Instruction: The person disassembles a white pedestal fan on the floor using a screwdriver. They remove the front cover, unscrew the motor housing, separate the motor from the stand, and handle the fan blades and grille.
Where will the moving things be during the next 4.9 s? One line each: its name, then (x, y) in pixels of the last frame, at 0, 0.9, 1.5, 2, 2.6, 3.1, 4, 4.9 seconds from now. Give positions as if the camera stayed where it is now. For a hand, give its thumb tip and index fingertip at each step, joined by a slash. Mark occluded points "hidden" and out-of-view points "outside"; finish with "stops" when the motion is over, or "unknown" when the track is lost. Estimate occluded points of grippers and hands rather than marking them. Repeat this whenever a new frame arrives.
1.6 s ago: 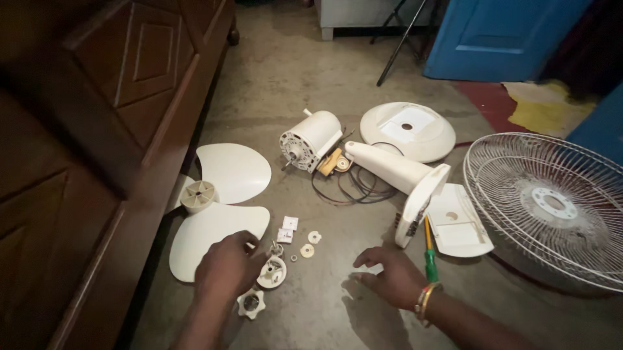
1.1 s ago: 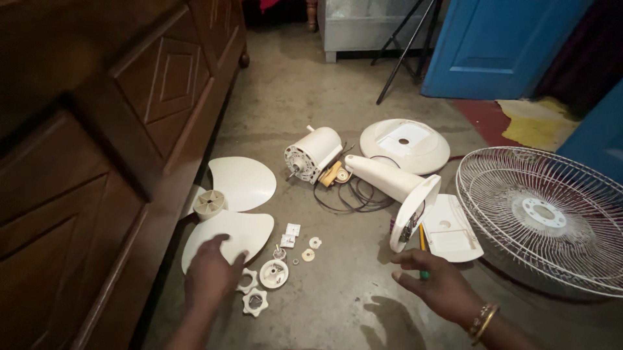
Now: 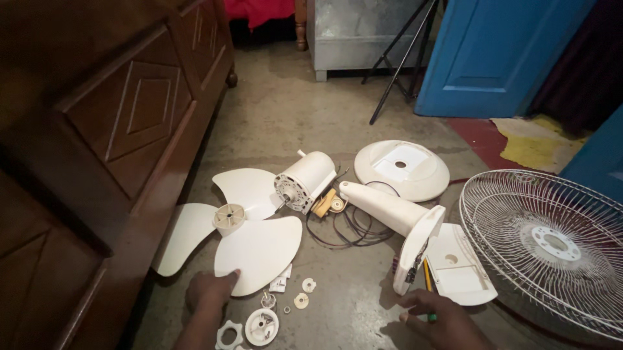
left hand: (238, 273)/(209, 282) (230, 316)/(201, 295) (163, 300)/(171, 313) (187, 297)/(196, 280) (176, 298)/(181, 276) (161, 293)/(168, 284) (156, 290)/(173, 308) (159, 290)/(178, 298)
right hand: (401, 319)/(402, 305) (410, 312)/(415, 260) (417, 315)/(429, 264) (409, 315)/(425, 261) (406, 310)/(436, 244) (408, 311)/(432, 250) (407, 313)/(420, 254) (409, 312)/(420, 254)

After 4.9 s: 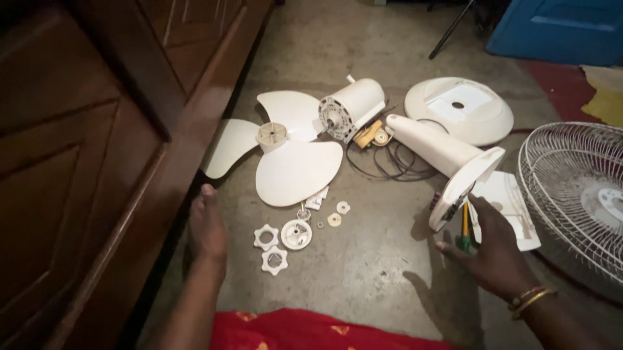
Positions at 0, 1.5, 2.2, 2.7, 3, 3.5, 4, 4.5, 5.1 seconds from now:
left hand: (206, 185)/(221, 199) (199, 192)/(212, 195) (214, 196)/(215, 197) (277, 196)/(255, 178) (316, 180)/(293, 150) (394, 205)/(353, 146) (405, 213)/(365, 151) (418, 218)/(381, 158) (434, 216)/(395, 153)
right hand: (440, 248)/(465, 196) (439, 242)/(471, 193) (443, 237)/(476, 188) (451, 235)/(488, 186) (459, 227)/(513, 178) (466, 226)/(508, 174) (451, 239)/(469, 191) (470, 233)/(492, 190) (476, 229)/(498, 187)

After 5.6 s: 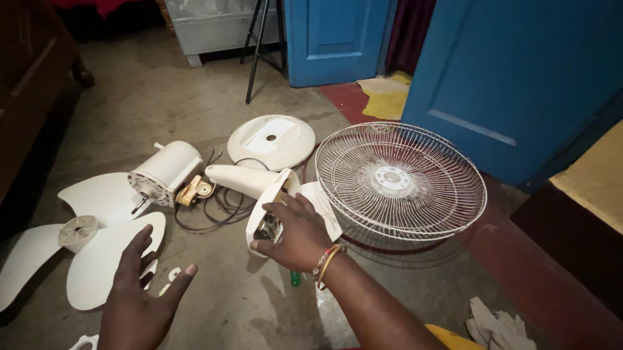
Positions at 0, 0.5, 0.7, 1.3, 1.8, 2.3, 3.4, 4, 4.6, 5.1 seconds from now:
white wire grille with open hub: (396, 178) (396, 178) (396, 178) (399, 181) (411, 144) (429, 132) (410, 181) stops
left hand: (195, 269)/(144, 230) (199, 272)/(157, 231) (200, 270)/(157, 231) (204, 266)/(159, 228) (201, 270)/(157, 234) (199, 271)/(156, 236) (175, 285)/(137, 255) (196, 285)/(156, 255) (210, 279)/(177, 247) (265, 245)/(245, 231)
right hand: (255, 249)/(267, 206) (370, 220)/(373, 219) (388, 195)/(390, 199) (396, 226)/(398, 225) (460, 133)/(459, 134) (492, 112)/(489, 115) (463, 230)/(466, 227) (401, 242)/(394, 220) (382, 227)/(379, 206) (339, 236)/(349, 245)

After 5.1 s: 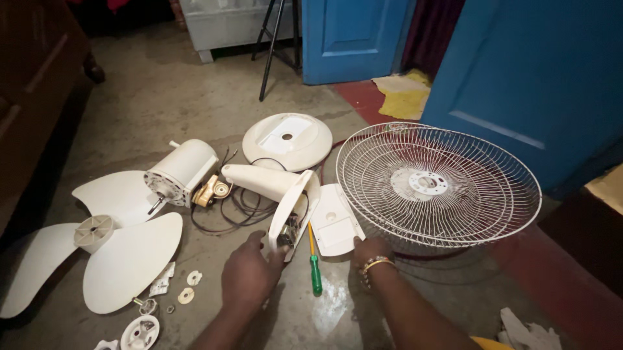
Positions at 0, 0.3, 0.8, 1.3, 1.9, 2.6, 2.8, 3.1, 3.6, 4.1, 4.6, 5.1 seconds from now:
white fan stand with switch housing: (277, 192) (271, 197) (255, 213) (252, 213) (256, 205) (264, 184) (261, 180) (263, 182) (259, 195) stops
white plastic cover plate: (335, 221) (327, 221) (312, 217) (316, 205) (316, 205) (316, 205) (316, 205) (316, 205) (321, 198) (321, 210) (313, 228) (327, 232)
green and yellow screwdriver: (313, 257) (313, 257) (313, 257) (313, 257) (318, 276) (317, 270) (317, 269) (315, 272) (314, 283) stops
red plastic grille rim ring: (404, 196) (404, 196) (404, 196) (404, 196) (404, 196) (404, 196) (404, 196) (404, 196) (404, 196) (406, 204) (409, 198) (418, 191)
left hand: (286, 250)/(265, 235) (262, 242)/(257, 240) (204, 252)/(201, 244) (227, 259)/(210, 223) (280, 261)/(256, 212) (284, 237)/(275, 191) (279, 229)/(270, 184) (284, 235)/(270, 189) (328, 254)/(336, 240) (305, 261)/(301, 258) (306, 273)/(293, 272) (353, 226)/(342, 231)
right hand: (356, 238)/(366, 248) (346, 239)/(346, 244) (337, 240)/(340, 234) (320, 252)/(331, 253) (316, 286)/(328, 278) (310, 278)/(328, 268) (309, 277)/(327, 267) (308, 275)/(324, 270) (361, 239)/(362, 250) (357, 244)/(361, 245) (377, 241)/(379, 241) (385, 232)/(392, 234)

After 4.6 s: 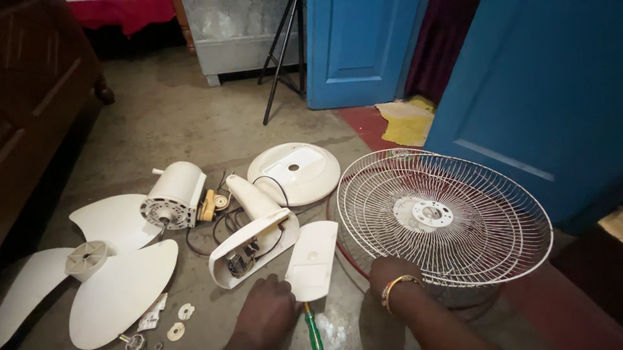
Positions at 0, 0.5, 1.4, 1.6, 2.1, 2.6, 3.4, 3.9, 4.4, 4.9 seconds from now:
white plastic cover plate: (312, 261) (330, 267) stops
red plastic grille rim ring: (414, 231) (423, 225) (437, 225) (435, 228) (448, 198) (407, 183) (343, 198) (174, 266) outside (48, 334)
left hand: (303, 311)/(289, 309) (354, 261)/(343, 265) (386, 187)/(380, 195) (382, 181)/(377, 189) (380, 227)/(376, 223) (321, 223)/(311, 215) (187, 226)/(195, 228) outside/(32, 236) (213, 334)/(198, 326) (208, 287)/(223, 261)
right hand: (380, 277)/(383, 277) (388, 270)/(396, 271) (451, 209)/(480, 206) (549, 218)/(550, 233) (535, 237)/(525, 235) (507, 217)/(499, 224) (495, 167)/(468, 186) (343, 230)/(338, 224) (256, 292)/(271, 288) (344, 255)/(315, 233)

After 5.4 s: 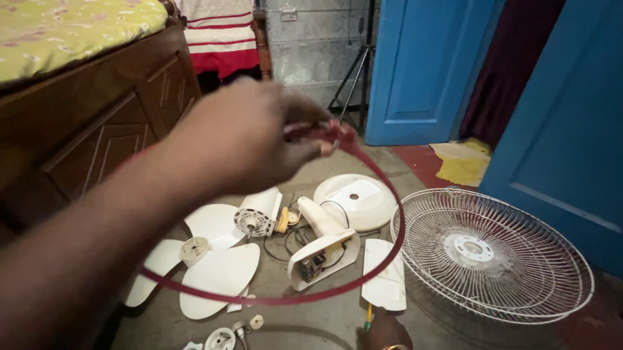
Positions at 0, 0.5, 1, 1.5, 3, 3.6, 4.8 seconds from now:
green and yellow screwdriver: (368, 321) (392, 297) (418, 229) (433, 225) (398, 231) (388, 243) (380, 249)
red plastic grille rim ring: (258, 214) (219, 226) (248, 248) (249, 138) (353, 209) (314, 214) (309, 219)
left hand: (323, 153)/(324, 136) (250, 173)/(252, 150) (295, 213)/(304, 191) (294, 80)/(308, 56) (323, 240)/(322, 224) (308, 238)/(313, 225) (305, 243)/(308, 231)
right hand: (356, 320)/(373, 322) (395, 302)/(405, 308) (423, 240)/(419, 239) (437, 236)/(430, 239) (413, 240)/(419, 229) (398, 253)/(398, 241) (393, 262)/(401, 254)

